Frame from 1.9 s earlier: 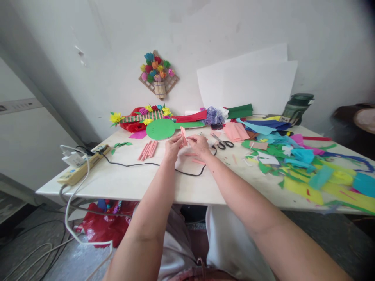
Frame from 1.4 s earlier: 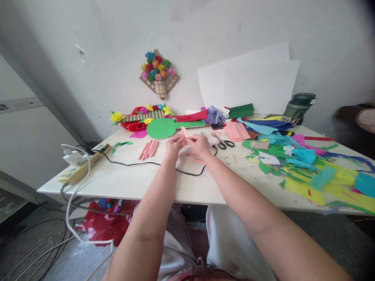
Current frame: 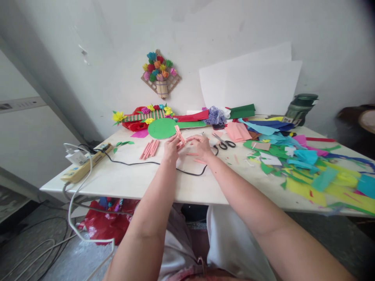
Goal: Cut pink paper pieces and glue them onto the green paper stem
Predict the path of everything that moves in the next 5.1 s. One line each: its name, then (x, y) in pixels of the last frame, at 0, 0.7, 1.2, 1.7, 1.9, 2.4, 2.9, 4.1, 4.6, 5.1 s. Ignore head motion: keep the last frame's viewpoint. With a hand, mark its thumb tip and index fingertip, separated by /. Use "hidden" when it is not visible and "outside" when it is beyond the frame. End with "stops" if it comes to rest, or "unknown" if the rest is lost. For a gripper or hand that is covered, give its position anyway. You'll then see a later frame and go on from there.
folded pink paper strips: (180, 136) (183, 134) (183, 135) (188, 136) (188, 136) (187, 139) (185, 139) stops
left hand: (181, 134)/(182, 133) (185, 135)/(186, 132) (184, 135)/(185, 133) (189, 137)/(189, 135) (189, 138)/(190, 136) (185, 134)/(189, 134) (184, 134)/(183, 136) stops
right hand: (191, 142)/(185, 141) (186, 138)/(185, 142) (186, 138)/(184, 144) (189, 134)/(188, 142) (190, 134)/(190, 144) (188, 137)/(188, 145) (186, 139)/(185, 145) (186, 142)/(189, 149) (186, 140)/(189, 146) unknown

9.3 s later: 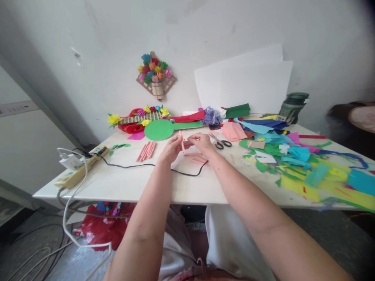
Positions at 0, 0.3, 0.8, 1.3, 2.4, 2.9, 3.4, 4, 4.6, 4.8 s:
right hand: (188, 139)/(188, 140) (188, 139)/(188, 141) (211, 124)/(209, 129) (227, 120)/(222, 126) (188, 138)/(186, 140) (190, 135)/(190, 137) stops

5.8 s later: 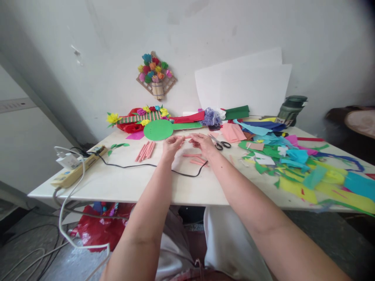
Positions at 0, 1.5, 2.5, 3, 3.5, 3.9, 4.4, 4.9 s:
black-handled scissors: (219, 143) (216, 140) (207, 130) (190, 136) (190, 136) (190, 137) (190, 137) (189, 144)
left hand: (184, 137)/(183, 140) (186, 142)/(185, 144) (180, 138)/(179, 138) (182, 139)/(181, 138) (181, 138)/(182, 138) (180, 139)/(180, 138) (181, 140)/(179, 139) (175, 139)/(174, 138)
right hand: (191, 134)/(190, 136) (219, 133)/(217, 132) (206, 135)/(208, 132) (185, 141)/(187, 138) (184, 142)/(187, 138) (186, 144)/(188, 139) (185, 144)/(187, 139) (185, 150)/(187, 147)

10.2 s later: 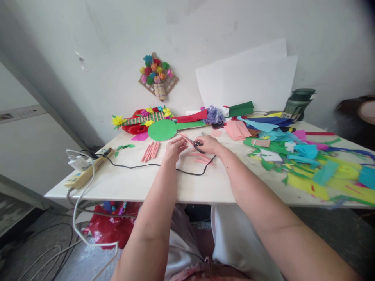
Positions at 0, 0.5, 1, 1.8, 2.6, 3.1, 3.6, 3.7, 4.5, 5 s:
black-handled scissors: (192, 142) (192, 142) (192, 142) (191, 142) (192, 141) (191, 140) (192, 140) (194, 138) (217, 132) (204, 130)
left hand: (186, 140)/(186, 137) (185, 140)/(185, 137) (188, 141)/(187, 139) (188, 141)/(187, 139) (188, 141)/(188, 140) (189, 142)/(189, 141) (189, 142)/(189, 140) (189, 142)/(189, 139) (179, 138)/(179, 136) (178, 139)/(178, 137)
right hand: (192, 149)/(194, 145) (192, 149)/(193, 145) (192, 148)/(194, 145) (192, 149)/(194, 145) (192, 147)/(192, 144) (191, 149)/(193, 144) (191, 147)/(192, 144) (193, 143)/(195, 141) (215, 135)/(217, 136) (195, 134)/(199, 130)

